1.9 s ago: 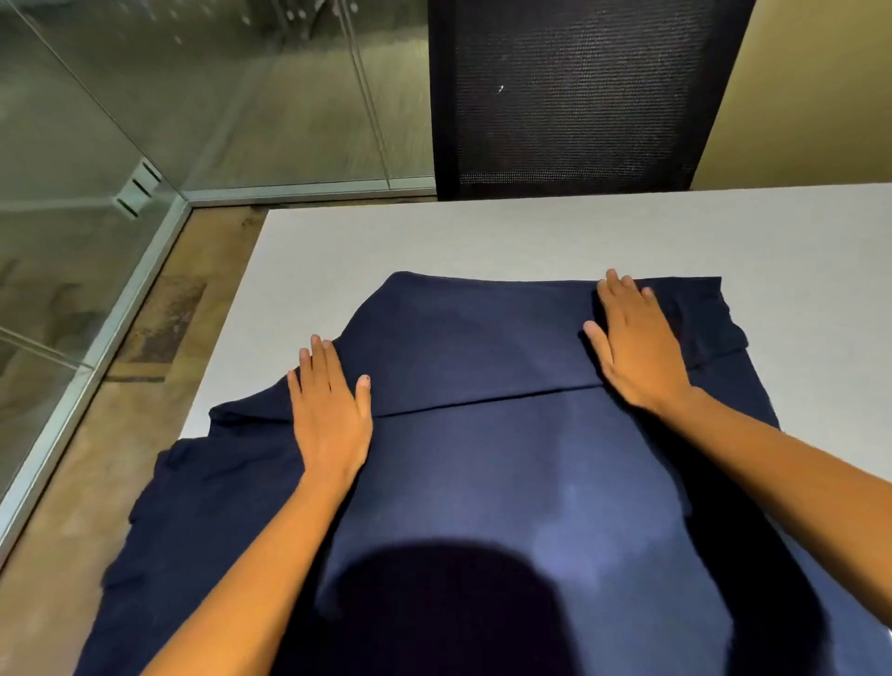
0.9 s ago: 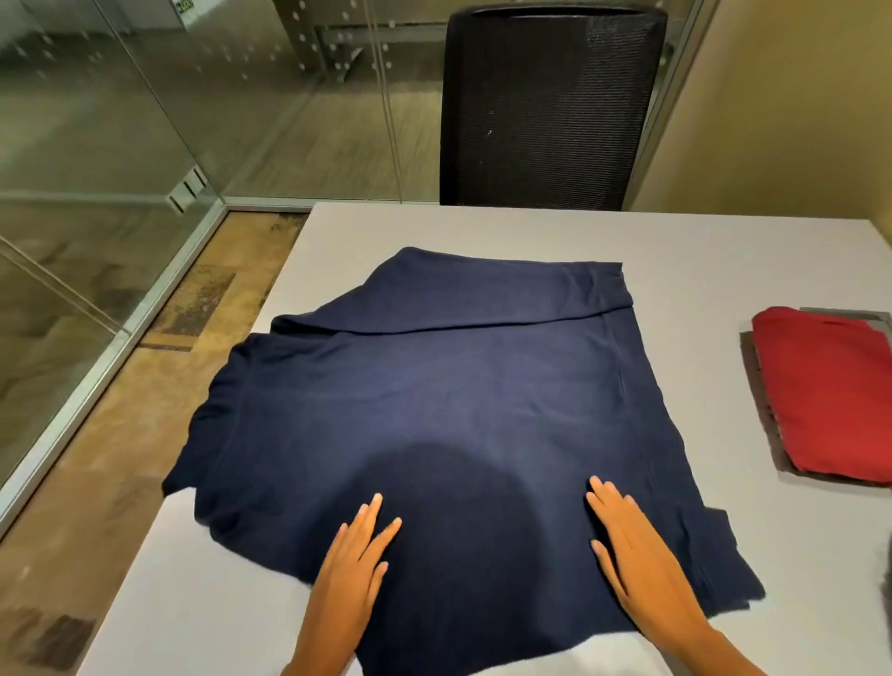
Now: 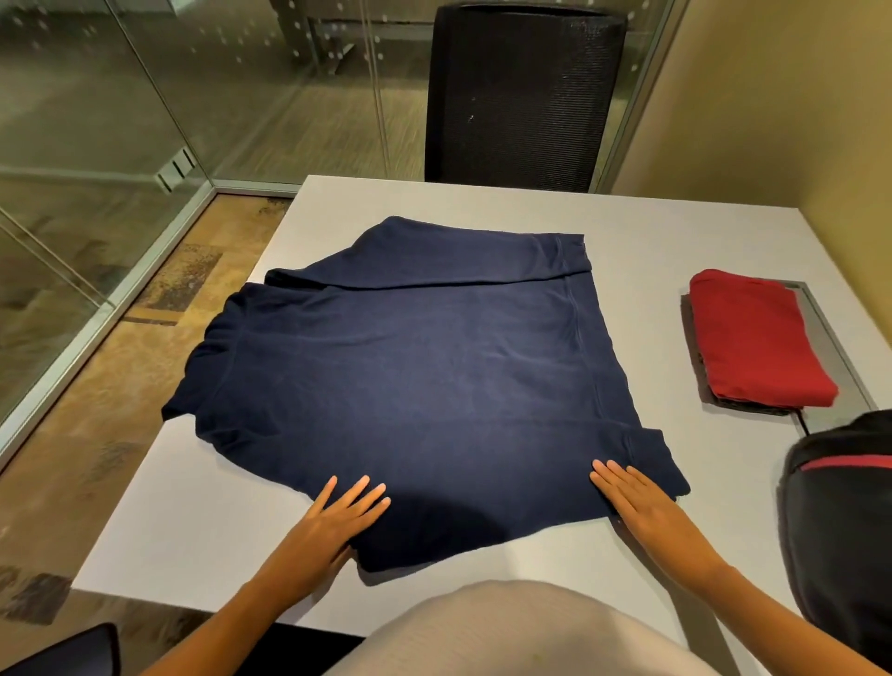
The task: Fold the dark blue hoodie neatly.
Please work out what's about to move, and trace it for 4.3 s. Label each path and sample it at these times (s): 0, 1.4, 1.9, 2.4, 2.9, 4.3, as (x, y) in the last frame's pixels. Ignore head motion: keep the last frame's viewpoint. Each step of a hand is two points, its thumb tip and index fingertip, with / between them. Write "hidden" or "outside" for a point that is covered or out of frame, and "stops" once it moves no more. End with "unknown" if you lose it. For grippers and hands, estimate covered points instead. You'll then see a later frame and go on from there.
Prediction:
dark blue hoodie: (418, 383) (419, 340) (415, 344) (421, 355) (437, 389) (458, 406)
left hand: (362, 546)/(390, 501) (339, 373)/(341, 377) (380, 399)/(364, 371) (390, 423)/(377, 402) (406, 461)/(394, 436) (419, 427)/(414, 436)
right hand: (631, 538)/(603, 479) (573, 351)/(585, 363) (533, 388)/(535, 362) (553, 430)/(557, 400) (575, 477)/(592, 467) (669, 454)/(667, 454)

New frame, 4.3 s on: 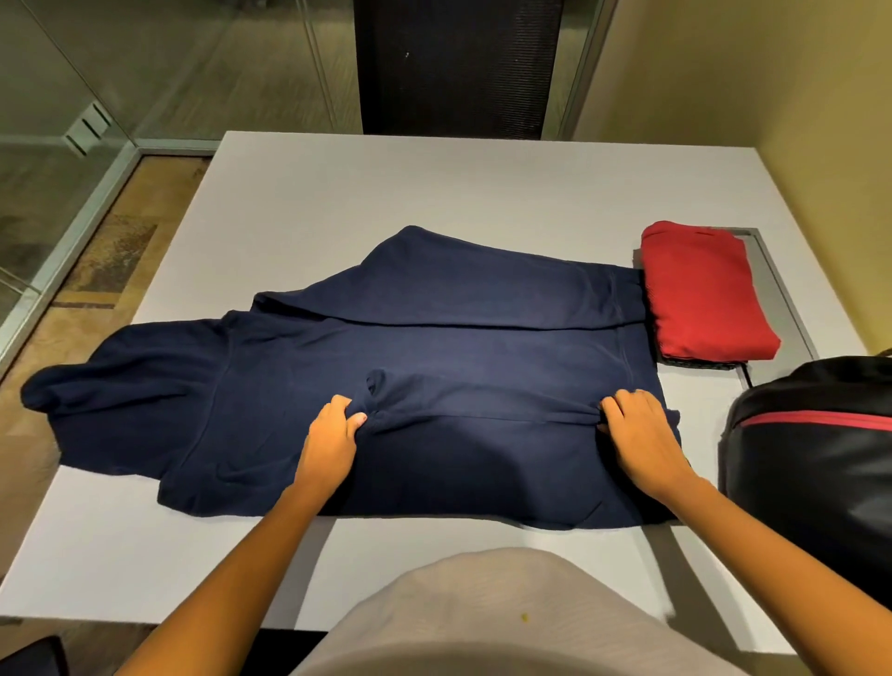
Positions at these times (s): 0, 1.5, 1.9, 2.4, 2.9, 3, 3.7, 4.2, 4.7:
dark blue hoodie: (397, 387) (397, 403) (427, 393) (436, 390) (411, 408) (407, 418) (413, 424) (409, 421) (409, 429)
left hand: (357, 413)/(351, 423) (383, 371)/(369, 343) (391, 267)/(380, 249) (395, 241)/(391, 235) (341, 340)/(370, 321) (333, 381)/(370, 361) (409, 413)/(412, 367) (325, 398)/(378, 345) (407, 391)/(404, 365)
right hand: (614, 420)/(611, 421) (571, 364)/(571, 333) (595, 301)/(580, 263) (591, 279)/(590, 272) (625, 346)/(610, 331) (633, 371)/(613, 353) (600, 415)/(595, 377) (661, 405)/(624, 358) (582, 397)/(579, 366)

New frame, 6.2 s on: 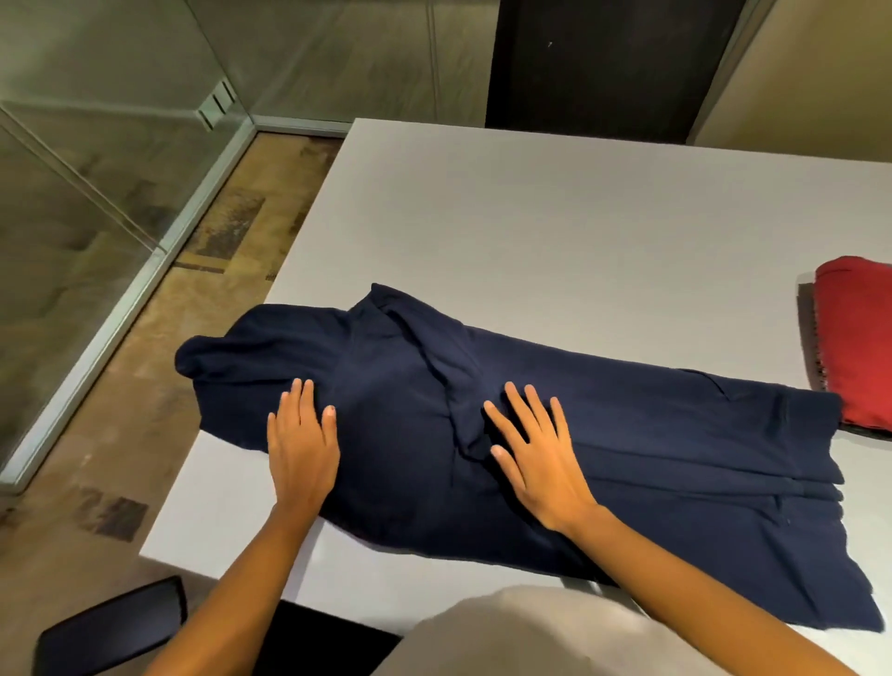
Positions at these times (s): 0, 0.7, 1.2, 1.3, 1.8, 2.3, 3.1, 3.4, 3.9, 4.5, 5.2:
dark blue hoodie: (530, 460) (477, 440) (482, 438) (497, 441) (531, 454) (545, 454) (524, 443) (527, 445) (530, 447) (524, 446) (519, 447)
left hand: (326, 410)/(306, 388) (194, 345)/(194, 358) (360, 379)/(366, 357) (402, 423)/(413, 405) (369, 437)/(376, 418) (388, 429)/(384, 390) (249, 424)/(249, 411) (236, 431)/(230, 435) (255, 459)/(244, 451) (255, 466)/(264, 478) (253, 461)/(278, 472)
right hand: (499, 444)/(495, 403) (442, 442)/(433, 405) (473, 448)/(467, 409) (489, 448)/(484, 414) (449, 412)/(462, 397) (474, 437)/(487, 427) (424, 453)/(419, 413) (425, 454)/(419, 414) (428, 454)/(420, 414) (427, 452)/(421, 415) (375, 367)/(378, 372)

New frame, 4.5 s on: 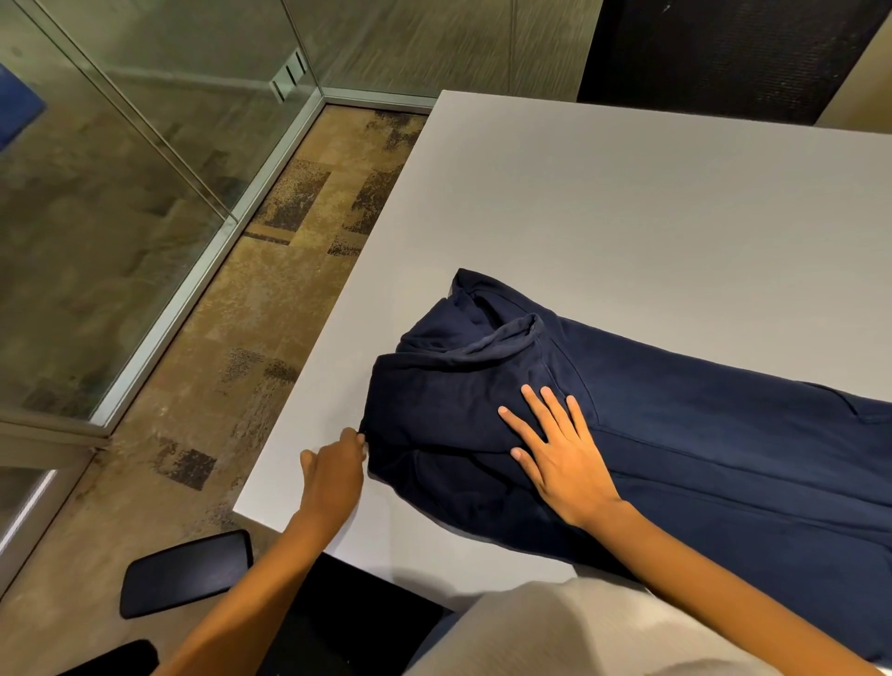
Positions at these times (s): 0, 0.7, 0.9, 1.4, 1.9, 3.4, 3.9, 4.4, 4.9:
dark blue hoodie: (627, 450) (630, 452) (635, 455) (631, 458) (637, 457) (649, 468) (646, 470) (644, 464) (613, 435)
left hand: (347, 440)/(355, 453) (349, 436)/(371, 449) (386, 449)/(403, 453) (406, 435)/(418, 437) (386, 452)/(385, 469) (462, 392)/(451, 354) (461, 392)/(447, 356) (518, 436)/(507, 391) (492, 436)/(475, 394)
right hand: (519, 445)/(513, 406) (478, 355)/(480, 360) (473, 358)/(477, 360) (462, 418)/(456, 411) (486, 467)/(464, 442) (546, 406)/(553, 391) (533, 438)/(546, 396) (667, 523)/(682, 480) (647, 481)/(658, 438)

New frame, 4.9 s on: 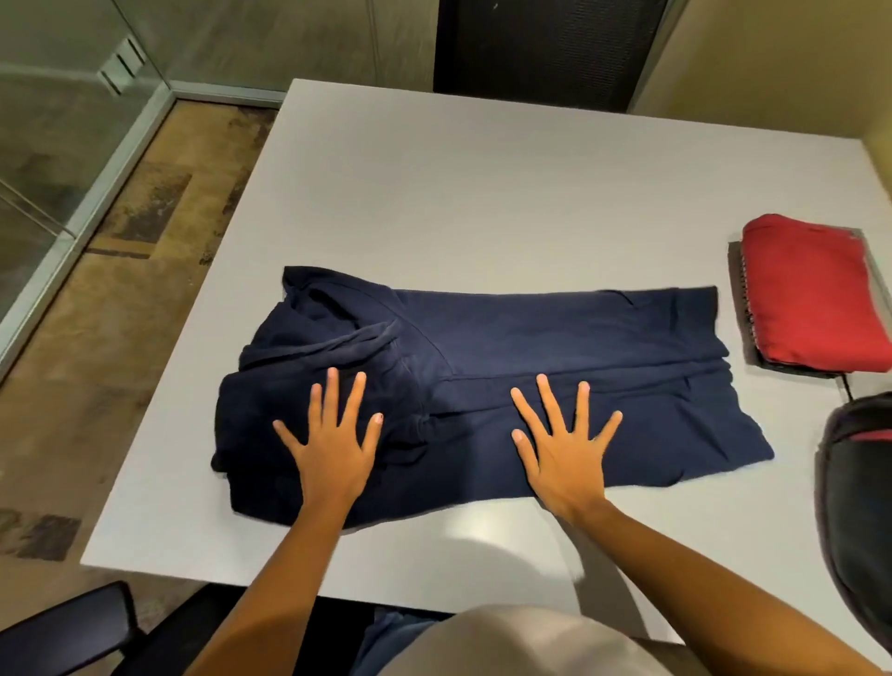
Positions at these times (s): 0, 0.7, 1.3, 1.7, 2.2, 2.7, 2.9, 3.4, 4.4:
dark blue hoodie: (488, 394) (470, 382) (459, 374) (467, 363) (469, 361) (416, 380) (416, 372) (452, 334) (502, 304)
left hand: (376, 418)/(355, 379) (384, 382)/(345, 367) (617, 273)/(608, 242) (632, 255)/(625, 254) (493, 219)/(529, 209) (453, 264)/(455, 247) (511, 278)/(515, 253) (474, 213)/(467, 189) (424, 222)/(416, 235)
right hand: (521, 430)/(527, 390) (635, 384)/(648, 364) (682, 385)/(708, 359) (682, 375)/(707, 369) (625, 375)/(635, 348) (523, 409)/(525, 371) (517, 399)/(523, 357) (548, 274)/(527, 253) (595, 232)/(598, 240)

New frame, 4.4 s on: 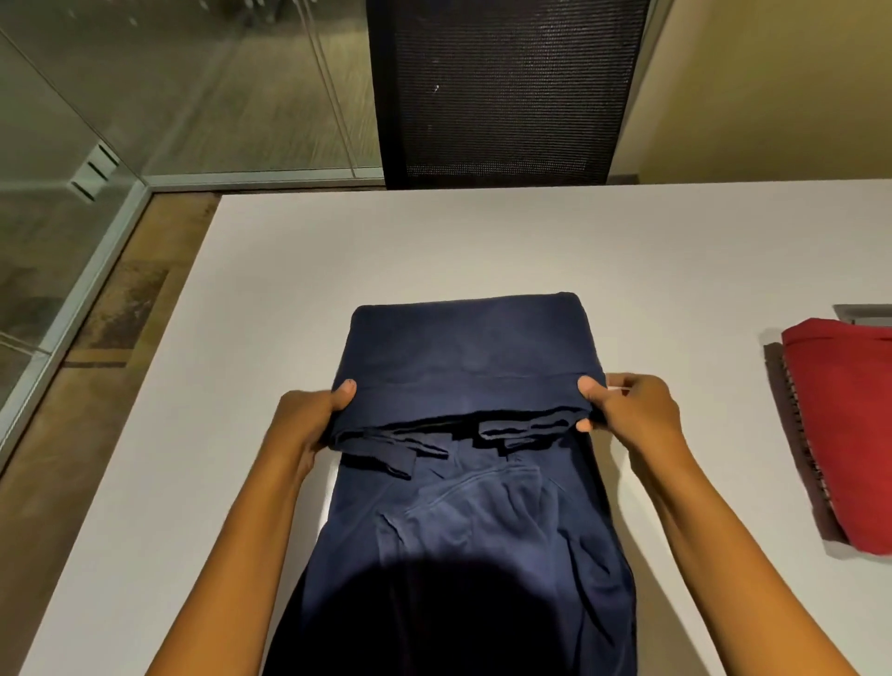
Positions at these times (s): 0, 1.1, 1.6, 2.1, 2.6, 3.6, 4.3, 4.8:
dark blue hoodie: (467, 495) (469, 501) (466, 503) (462, 534) (464, 558) (481, 598) (475, 585) (483, 552)
left hand: (358, 387)/(351, 401) (426, 347)/(423, 327) (438, 353)/(422, 312) (326, 533)/(365, 498) (319, 667)/(332, 618) outside/(353, 675) outside/(340, 624) (347, 650)/(380, 604)
right hand: (581, 380)/(587, 387) (508, 361)/(505, 327) (504, 359)/(515, 315) (609, 567)/(582, 512) outside/(585, 662) outside/(386, 675) (552, 656)/(496, 614) (657, 637)/(613, 596)

